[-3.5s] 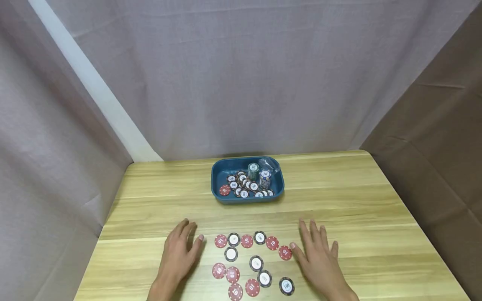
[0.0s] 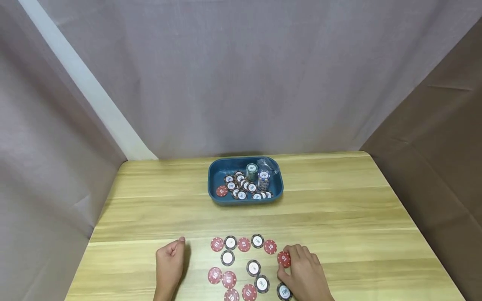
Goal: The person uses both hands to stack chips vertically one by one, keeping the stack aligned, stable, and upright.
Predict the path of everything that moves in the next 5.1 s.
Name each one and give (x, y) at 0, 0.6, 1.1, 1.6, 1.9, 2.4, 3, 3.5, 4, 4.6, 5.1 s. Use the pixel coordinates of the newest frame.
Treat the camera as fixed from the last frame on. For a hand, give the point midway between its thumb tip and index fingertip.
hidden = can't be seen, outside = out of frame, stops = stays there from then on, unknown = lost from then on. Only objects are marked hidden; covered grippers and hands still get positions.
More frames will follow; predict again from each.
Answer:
red poker chip: (285, 259) (269, 265) (256, 267) (252, 268) (252, 267) (251, 267) (250, 263) stops
right hand: (289, 258) (275, 263) (264, 266) (261, 266) (261, 267) (260, 266) (259, 260) (257, 259) (273, 253) (277, 246) (275, 247)

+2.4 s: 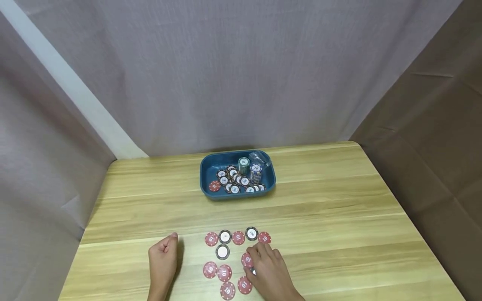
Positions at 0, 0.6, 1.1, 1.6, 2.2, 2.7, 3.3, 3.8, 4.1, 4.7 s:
red poker chip: (264, 238) (264, 238) (264, 238) (264, 238) (264, 238) (265, 240) (265, 245) (263, 249) (255, 252) (245, 255)
right hand: (256, 258) (254, 253) (252, 251) (267, 245) (272, 238) (270, 239) (272, 244) (269, 248) (260, 251) (250, 252)

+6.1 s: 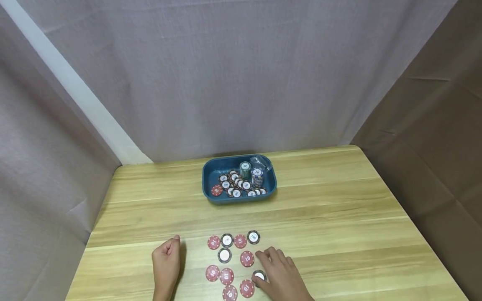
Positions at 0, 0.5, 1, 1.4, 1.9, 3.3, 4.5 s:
black and white poker chip: (280, 286) (280, 286) (282, 285) (281, 283) (280, 283) (249, 259) (247, 257)
right hand: (262, 265) (277, 279) (286, 283) (287, 283) (286, 282) (257, 257) (254, 254)

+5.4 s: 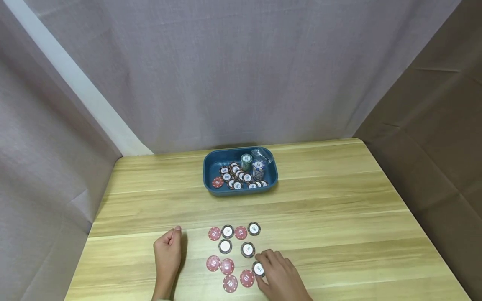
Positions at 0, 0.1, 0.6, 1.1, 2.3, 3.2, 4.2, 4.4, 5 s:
black and white poker chip: (259, 268) (259, 268) (258, 269) (258, 268) (251, 252) stops
right hand: (264, 267) (265, 268) (265, 268) (267, 267) (259, 251) (255, 246) (260, 229) stops

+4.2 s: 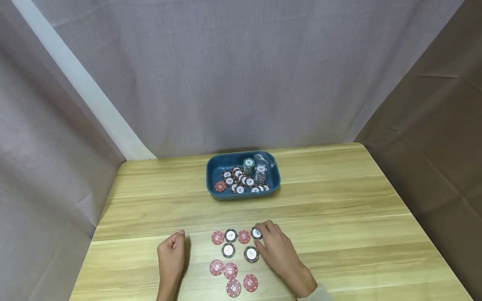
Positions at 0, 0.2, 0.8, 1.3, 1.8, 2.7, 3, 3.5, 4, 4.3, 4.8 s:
black and white poker chip: (257, 233) (257, 233) (257, 233) (259, 237) (257, 248) (249, 256) stops
right hand: (263, 233) (264, 231) (264, 232) (266, 237) (264, 247) (257, 255) stops

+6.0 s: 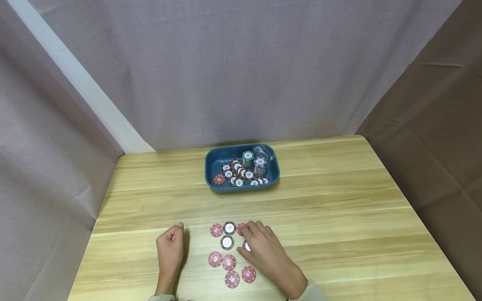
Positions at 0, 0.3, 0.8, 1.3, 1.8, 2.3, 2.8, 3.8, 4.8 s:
red poker chip: (241, 228) (241, 228) (240, 228) (243, 229) (246, 230) (248, 243) (248, 245) (245, 245) (250, 245)
right hand: (247, 238) (248, 231) (251, 230) (253, 230) (256, 231) (260, 240) (257, 244) (253, 244) (251, 269)

